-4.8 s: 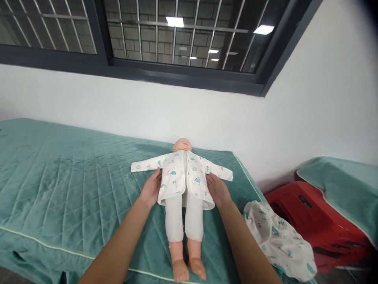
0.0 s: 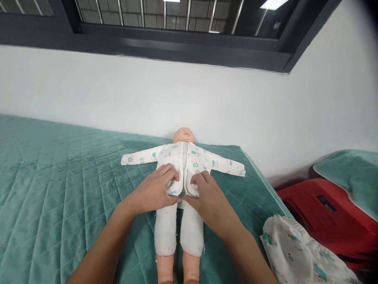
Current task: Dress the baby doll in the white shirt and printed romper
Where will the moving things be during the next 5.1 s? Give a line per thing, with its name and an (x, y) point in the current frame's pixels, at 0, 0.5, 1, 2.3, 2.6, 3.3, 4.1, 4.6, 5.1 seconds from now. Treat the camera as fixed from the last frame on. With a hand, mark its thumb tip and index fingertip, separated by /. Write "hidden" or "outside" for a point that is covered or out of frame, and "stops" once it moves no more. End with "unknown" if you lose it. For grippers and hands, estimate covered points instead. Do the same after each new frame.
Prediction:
printed romper pants: (300, 254) (300, 254) (276, 231) outside outside outside outside (180, 265) (177, 264)
left hand: (175, 194)/(178, 184) (119, 183)/(118, 182) (123, 232)/(125, 227) unknown
right hand: (188, 193)/(191, 189) (244, 198)/(245, 196) (304, 252)/(318, 234) unknown

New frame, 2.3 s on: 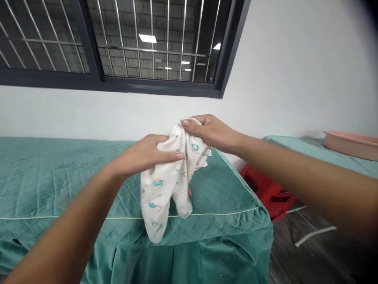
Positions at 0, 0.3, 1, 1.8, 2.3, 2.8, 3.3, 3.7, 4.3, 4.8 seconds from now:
printed romper pants: (172, 174) (177, 191) (166, 196) (185, 210) (182, 199) (182, 197) (181, 191) (183, 188) (184, 178) (184, 168)
left hand: (180, 158)/(179, 149) (167, 145)/(172, 146) (176, 179)/(177, 176) (186, 216)/(192, 204) (187, 182)/(188, 183) (189, 186)/(189, 185) (190, 179)/(193, 181) (190, 177)/(191, 177) (189, 162)/(188, 162) (188, 154)/(188, 156)
right hand: (185, 121)/(181, 138) (179, 170)/(181, 173) (176, 192)/(171, 192) (193, 206)/(183, 200) (191, 184)/(188, 188) (188, 183)/(185, 185) (191, 182)/(187, 178) (195, 178)/(191, 174) (194, 168)/(192, 164) (192, 162)/(191, 158)

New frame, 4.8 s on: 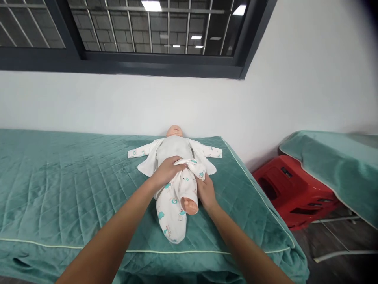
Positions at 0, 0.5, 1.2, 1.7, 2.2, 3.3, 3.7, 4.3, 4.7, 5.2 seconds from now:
printed romper pants: (178, 193) (175, 196) (177, 194) (174, 194) (175, 194) (178, 195) (181, 208) (175, 211) (176, 208) (173, 203)
left hand: (188, 164)/(188, 165) (174, 172)/(172, 169) (174, 182)/(173, 175) (164, 167)/(163, 167) (167, 170)/(167, 166) (166, 174)/(170, 170) (173, 206)/(173, 200) (157, 220)/(155, 220) (161, 207)/(160, 213) (152, 190)/(154, 189)
right hand: (194, 172)/(193, 165) (190, 177)/(190, 169) (178, 165)/(183, 167) (172, 183)/(165, 175) unknown

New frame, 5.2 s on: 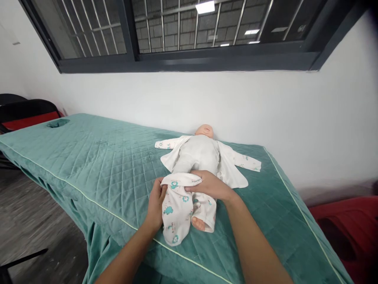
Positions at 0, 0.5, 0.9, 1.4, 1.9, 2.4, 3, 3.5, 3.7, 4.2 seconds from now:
printed romper pants: (186, 204) (187, 193) (189, 191) (189, 193) (189, 193) (191, 190) (191, 184) (190, 183) stops
left hand: (168, 182)/(170, 183) (176, 167)/(177, 164) (175, 162)/(176, 159) (174, 182)/(173, 176) (174, 175)/(174, 172) (171, 162)/(172, 162) (192, 166)/(192, 172) (193, 170)/(186, 165) (194, 161)/(185, 159) (187, 151)/(179, 152)
right hand: (186, 188)/(184, 182) (189, 181)/(187, 175) (192, 174)/(191, 173) (189, 174)/(188, 176) (188, 177)/(187, 177) (201, 166)/(194, 168) (196, 169)/(197, 169) (196, 166)/(196, 167) (200, 163)/(199, 162) (206, 165)/(206, 165)

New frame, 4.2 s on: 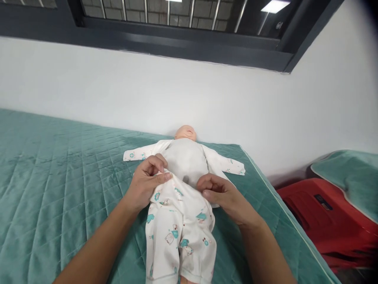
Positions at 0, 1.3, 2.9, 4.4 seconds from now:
printed romper pants: (180, 225) (180, 222) (180, 219) (183, 217)
left hand: (172, 174)/(159, 173) (164, 181)/(161, 180) (164, 184)/(166, 171) (167, 175)/(173, 168)
right hand: (201, 190)/(199, 187) (207, 186)/(206, 181) (204, 187)/(204, 178) (202, 179)/(201, 170)

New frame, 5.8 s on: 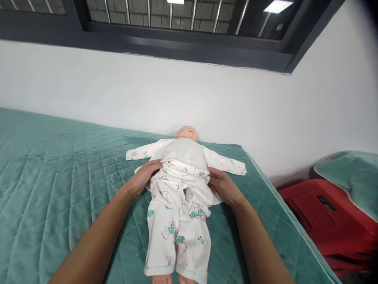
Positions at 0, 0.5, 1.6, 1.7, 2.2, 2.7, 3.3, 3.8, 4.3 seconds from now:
left hand: (166, 165)/(170, 166) (165, 163)/(165, 168) (165, 155)/(166, 159) (165, 153)/(165, 158) (167, 162)/(162, 166) (164, 163)/(160, 167) (164, 168)/(160, 169) (162, 172)/(163, 169) (164, 171)/(166, 170)
right hand: (204, 178)/(201, 174) (205, 177)/(204, 175) (203, 168)/(204, 172) (204, 166)/(204, 170) (204, 177)/(204, 173) (203, 178)/(201, 176) (205, 171)/(204, 170) (203, 177)/(201, 172) (203, 176)/(198, 170)

